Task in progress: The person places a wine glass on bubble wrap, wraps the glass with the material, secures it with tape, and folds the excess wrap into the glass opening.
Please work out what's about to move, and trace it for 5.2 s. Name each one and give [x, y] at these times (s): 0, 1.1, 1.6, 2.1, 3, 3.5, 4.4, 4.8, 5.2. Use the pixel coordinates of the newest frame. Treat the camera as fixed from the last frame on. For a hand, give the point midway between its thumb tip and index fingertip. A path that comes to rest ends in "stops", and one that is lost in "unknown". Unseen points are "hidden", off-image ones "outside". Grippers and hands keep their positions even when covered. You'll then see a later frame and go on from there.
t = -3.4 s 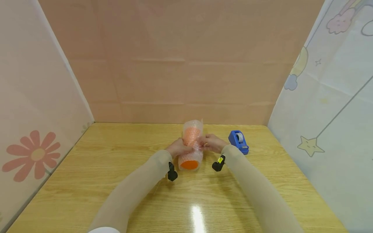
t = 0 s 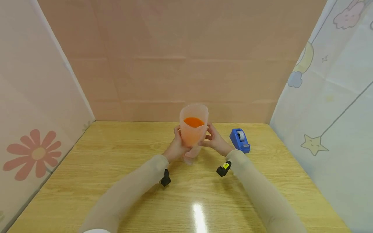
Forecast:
left hand: [190, 137] [190, 138] [189, 138] [189, 138] [189, 139] [190, 139] [188, 124] [193, 127] [192, 127]
right hand: [202, 133] [204, 131] [207, 121] [202, 125] [197, 133] stops

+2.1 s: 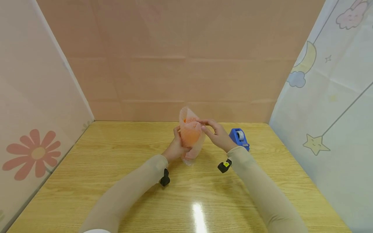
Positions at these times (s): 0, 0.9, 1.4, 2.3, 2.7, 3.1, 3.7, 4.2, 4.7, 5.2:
left hand: [190, 138] [190, 138] [190, 138] [188, 123] [193, 126] [193, 126] [190, 125] [190, 134] stops
right hand: [203, 125] [197, 133] [198, 133] [198, 133] [198, 133] [197, 133] [198, 133] [197, 133] [195, 132] [196, 135]

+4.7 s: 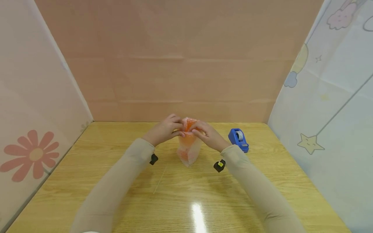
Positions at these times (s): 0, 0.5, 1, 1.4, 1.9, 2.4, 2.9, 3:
right hand: [192, 133] [194, 136] [196, 123] [194, 123] [194, 122] [189, 121] stops

